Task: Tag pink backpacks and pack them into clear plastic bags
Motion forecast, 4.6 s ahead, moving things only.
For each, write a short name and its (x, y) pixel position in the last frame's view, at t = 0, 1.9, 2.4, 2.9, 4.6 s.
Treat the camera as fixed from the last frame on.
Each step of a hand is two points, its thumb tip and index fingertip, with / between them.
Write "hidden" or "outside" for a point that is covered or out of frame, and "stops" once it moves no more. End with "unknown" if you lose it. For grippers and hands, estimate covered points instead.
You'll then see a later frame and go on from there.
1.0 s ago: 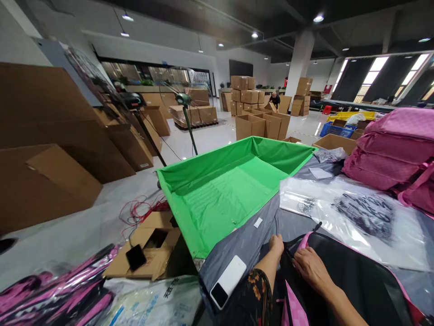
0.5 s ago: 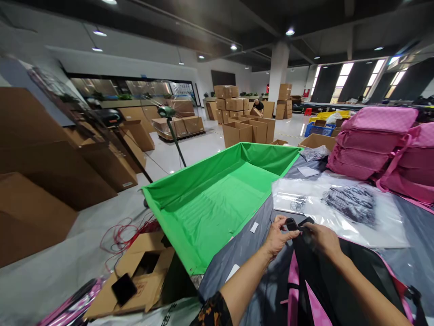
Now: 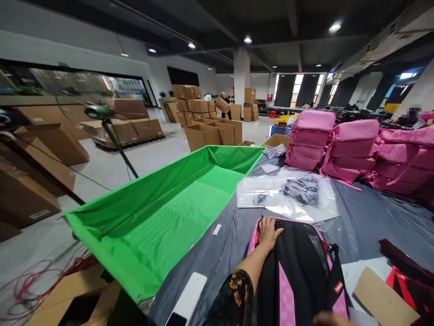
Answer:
pink and black backpack: (298, 276) (302, 280) (290, 267) (290, 259) (292, 276)
left hand: (282, 228)/(279, 220) (326, 273)/(324, 267) (279, 276)/(282, 269) (269, 207)/(267, 210) (296, 264)/(293, 249)

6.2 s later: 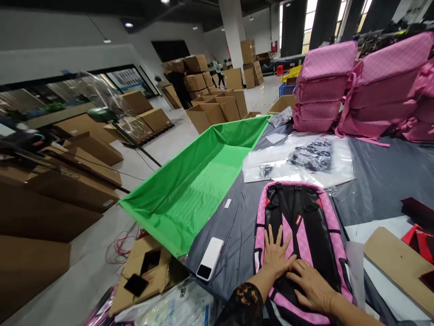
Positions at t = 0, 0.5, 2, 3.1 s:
pink and black backpack: (298, 246) (298, 239) (293, 220) (306, 276)
clear plastic bag: (300, 160) (300, 160) (303, 156) (308, 278)
left hand: (292, 255)/(290, 232) (293, 271)/(291, 244) (294, 229)/(297, 216) (321, 311)/(319, 298)
right hand: (301, 287)/(287, 277) (298, 240)/(288, 233) (326, 146)/(329, 154) (324, 234)/(327, 242)

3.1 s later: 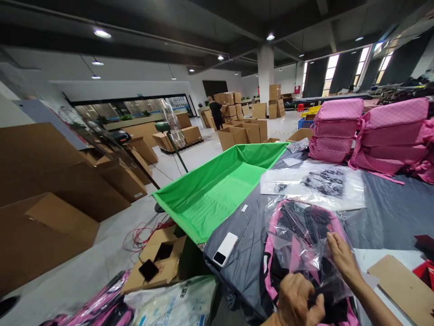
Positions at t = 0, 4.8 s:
clear plastic bag: (309, 249) (293, 237)
left hand: (320, 297)/(319, 286) (337, 307)/(328, 306)
right hand: (326, 231)/(329, 242) (359, 316)/(339, 295)

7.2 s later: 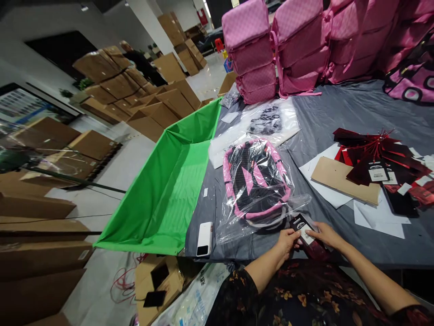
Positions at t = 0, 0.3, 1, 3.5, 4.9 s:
clear plastic bag: (256, 188) (256, 188) (256, 188) (270, 194) (272, 194)
black hang tag with white label: (307, 234) (307, 233) (315, 237) hidden hidden
left hand: (304, 228)/(300, 236) (308, 240)/(301, 242) (309, 233)/(314, 233) (233, 239)/(230, 234) (237, 242)/(239, 247)

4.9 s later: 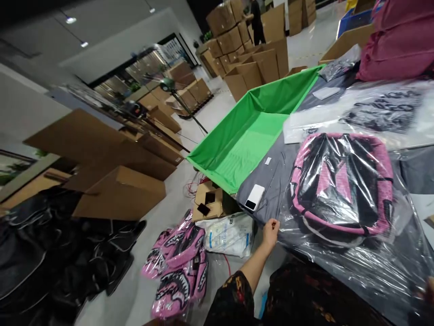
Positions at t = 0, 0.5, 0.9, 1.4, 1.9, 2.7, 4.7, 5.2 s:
clear plastic bag: (340, 204) (338, 207) (339, 207) (339, 204) (339, 199) (342, 196) (341, 196) (330, 196)
left hand: (279, 221)/(279, 226) (277, 219)/(274, 221) (272, 230)/(278, 226) (273, 222)/(278, 225) (293, 214)/(291, 208) (328, 242)/(322, 236) (337, 228)/(320, 225) (334, 230)/(316, 226)

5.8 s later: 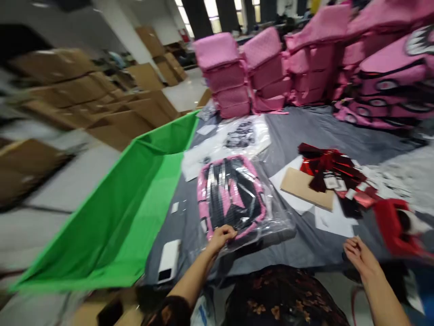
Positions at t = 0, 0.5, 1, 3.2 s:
left hand: (241, 231)/(233, 237) (242, 227)/(239, 230) (242, 226)/(240, 230) (223, 235)/(216, 242)
right hand: (351, 226)/(359, 241) (246, 227)/(249, 225) (252, 216)/(255, 214) unknown

